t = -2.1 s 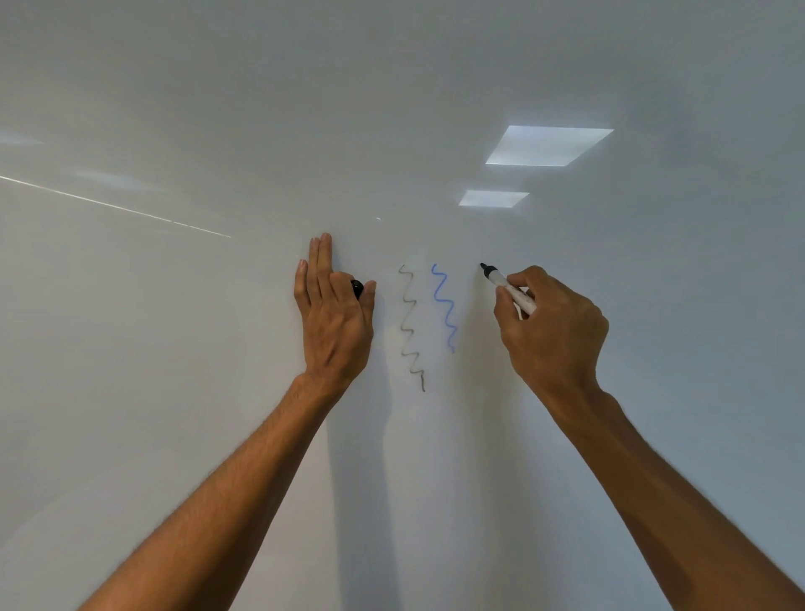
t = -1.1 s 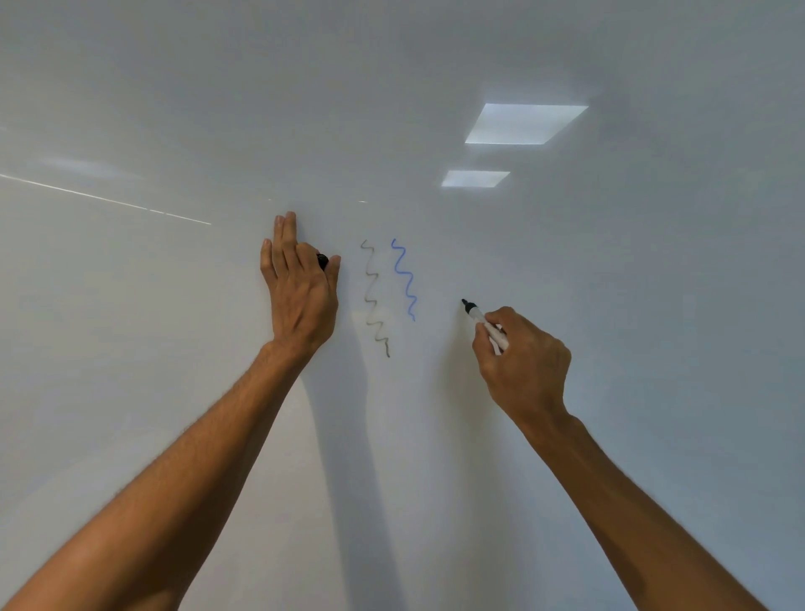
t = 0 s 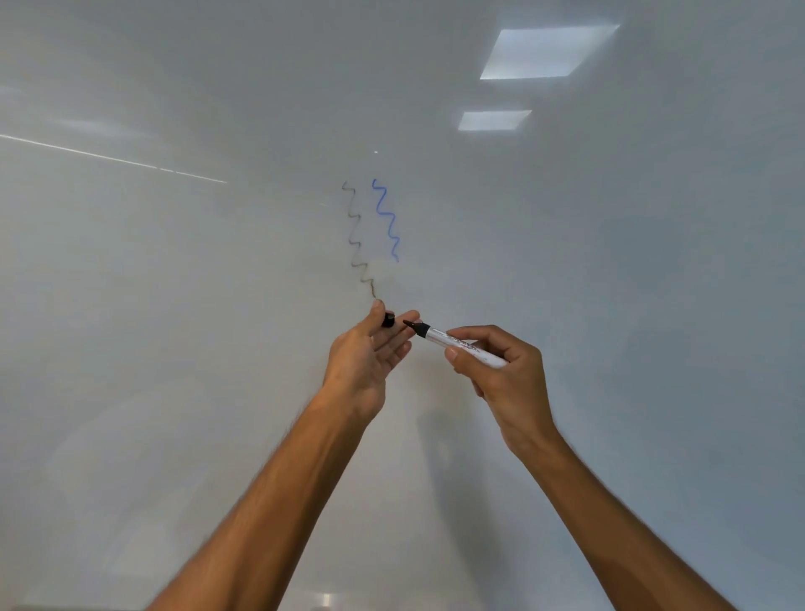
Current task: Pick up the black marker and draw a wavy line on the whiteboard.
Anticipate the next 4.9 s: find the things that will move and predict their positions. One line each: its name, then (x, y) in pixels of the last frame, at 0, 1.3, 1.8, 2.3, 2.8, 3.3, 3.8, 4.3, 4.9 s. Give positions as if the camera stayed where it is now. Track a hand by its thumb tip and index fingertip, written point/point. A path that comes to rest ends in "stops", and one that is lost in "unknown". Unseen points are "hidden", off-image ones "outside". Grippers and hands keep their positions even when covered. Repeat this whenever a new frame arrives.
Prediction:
white marker with black tip: (457, 344) (475, 375) (478, 372) (526, 415) (685, 539) outside outside outside outside
black marker cap: (386, 319) (435, 366) (443, 366) (481, 393) (642, 489) outside outside outside hidden
left hand: (382, 304)/(394, 318) (433, 378)/(441, 366) (440, 376)/(447, 364) (479, 392)/(476, 385) (616, 498)/(600, 477) outside outside outside outside
right hand: (449, 352)/(452, 338) (485, 380)/(480, 376) (491, 374)/(487, 376) (542, 431)/(545, 424) (703, 577)/(708, 565) outside outside outside outside

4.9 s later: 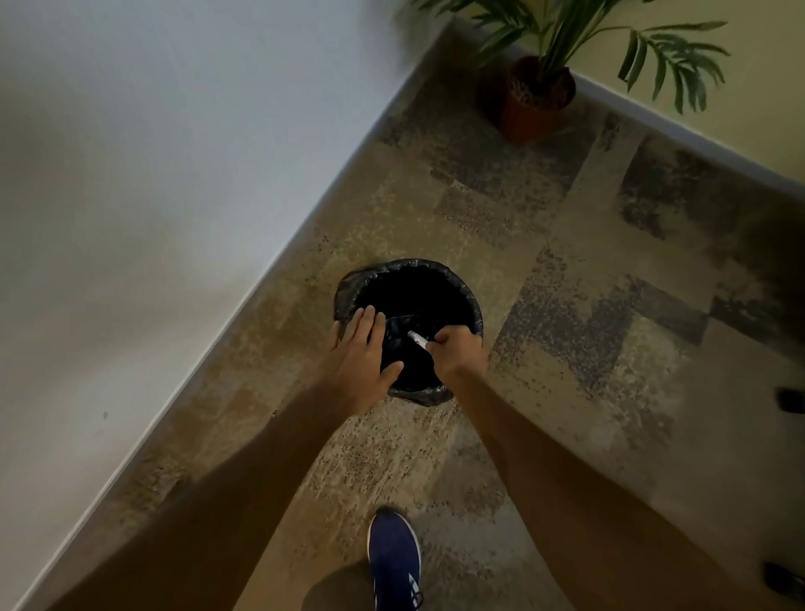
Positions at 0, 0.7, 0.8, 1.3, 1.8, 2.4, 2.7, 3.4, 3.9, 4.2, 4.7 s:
white marker with black tip: (420, 341) (405, 354) (405, 354) hidden hidden hidden hidden hidden hidden hidden hidden
left hand: (400, 356)/(379, 307) (381, 339)/(349, 282) (365, 343)/(326, 284) unknown
right hand: (431, 341)/(437, 343) (424, 320)/(431, 295) (413, 318)/(421, 287) outside unknown

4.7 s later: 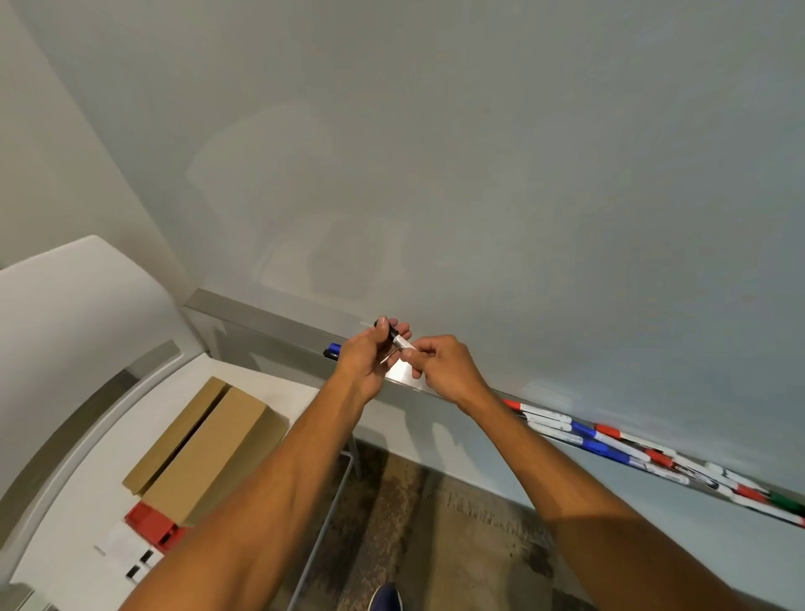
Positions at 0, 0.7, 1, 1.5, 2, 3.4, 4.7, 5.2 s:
white marker with black tip: (405, 345) (487, 319) (618, 277) outside outside hidden outside outside
black marker cap: (387, 331) (403, 278) (507, 199) outside outside outside outside outside
left hand: (387, 321)/(398, 326) (426, 277)/(424, 281) (561, 214)/(547, 203) outside outside outside outside outside
right hand: (405, 350)/(407, 367) (512, 339)/(514, 367) (661, 306)/(641, 322) outside unknown

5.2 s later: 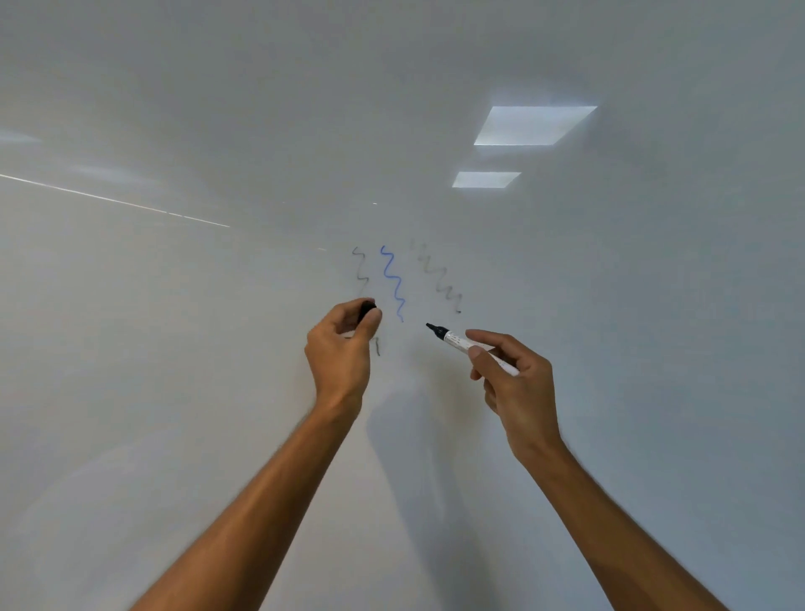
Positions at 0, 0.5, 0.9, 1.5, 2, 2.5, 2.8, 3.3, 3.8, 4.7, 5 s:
white marker with black tip: (470, 348) (444, 385) (439, 396) (449, 403) (418, 428) (347, 526) (283, 605) outside outside outside outside
black marker cap: (366, 310) (373, 361) (394, 379) (405, 392) (380, 419) (294, 517) (239, 599) outside outside outside outside
left hand: (373, 313)/(369, 303) (371, 351)/(380, 359) (386, 369)/(400, 376) (402, 390)/(409, 398) (379, 417)/(385, 424) (289, 523)/(296, 527) (231, 602)/(230, 599) outside outside outside outside
right hand: (475, 350)/(469, 335) (447, 389)/(440, 378) (439, 398)/(433, 385) (451, 408)/(442, 398) (427, 432)/(419, 431) (367, 547)/(371, 538) outside/(312, 604) outside outside outside outside

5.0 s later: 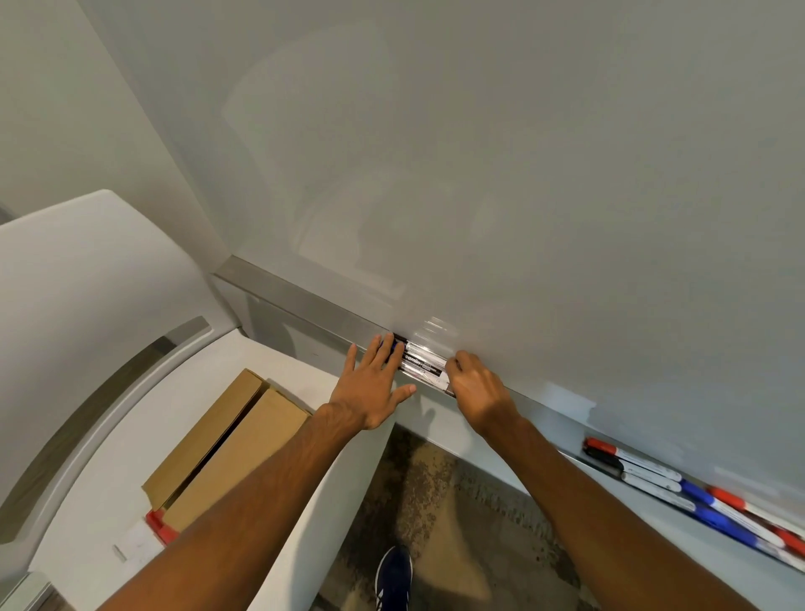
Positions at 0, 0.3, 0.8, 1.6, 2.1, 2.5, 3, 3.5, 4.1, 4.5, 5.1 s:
white marker with black tip and striped collar: (642, 476) (642, 476) (632, 472) (617, 465) (605, 454) (626, 457) (656, 451) (717, 438) outside hidden hidden
black marker cap: (602, 457) (602, 457) (601, 457) (599, 456) (585, 446) (606, 448) (618, 428) (656, 394) (802, 343) hidden hidden
left hand: (414, 383)/(399, 339) (445, 384)/(429, 339) (557, 440)/(542, 398) (606, 468)/(599, 449) (597, 456)/(588, 433) (619, 455)/(607, 438) (642, 433)/(647, 434) (688, 399)/(717, 412) outside unknown
right hand: (465, 390)/(453, 374) (486, 407)/(484, 393) (611, 488)/(619, 467) (632, 476)/(629, 457) (616, 490)/(623, 465) (623, 475)/(638, 463) (677, 472)/(662, 458) (774, 479)/(798, 540) outside unknown

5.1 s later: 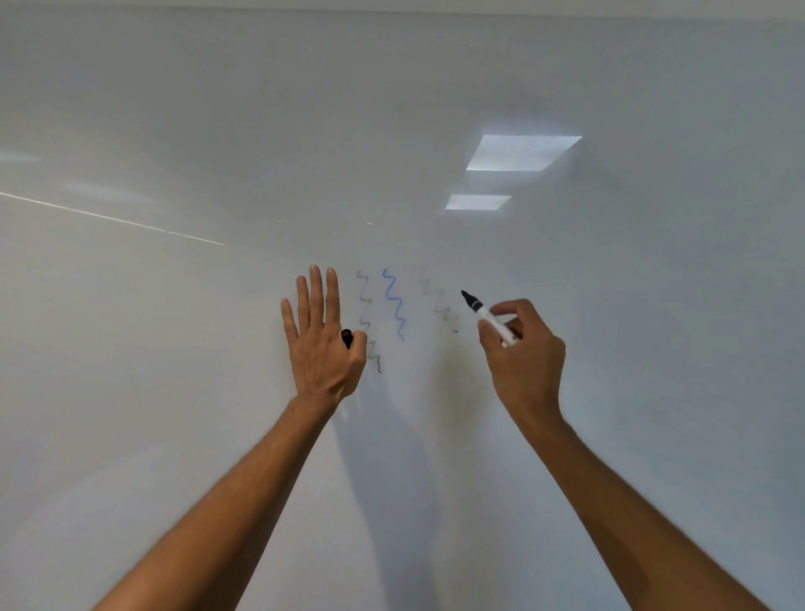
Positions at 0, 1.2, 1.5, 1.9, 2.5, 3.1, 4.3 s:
white marker with black tip and striped collar: (491, 319) (489, 293) (501, 319) (509, 337) (510, 357) (436, 411) (451, 434)
black marker cap: (347, 338) (347, 339) (346, 338) (346, 336) (355, 340) (369, 388) (398, 431)
left hand: (352, 335)/(326, 273) (352, 342)/(334, 279) (352, 342)/(334, 279) (353, 340)/(334, 279) (364, 324)/(344, 282) (359, 370)/(381, 366) (402, 425)/(404, 433)
right hand: (483, 317)/(491, 315) (487, 293)/(485, 284) (498, 319)/(494, 311) (507, 338)/(503, 329) (514, 358)/(507, 349) (446, 414)/(437, 405) (465, 430)/(460, 429)

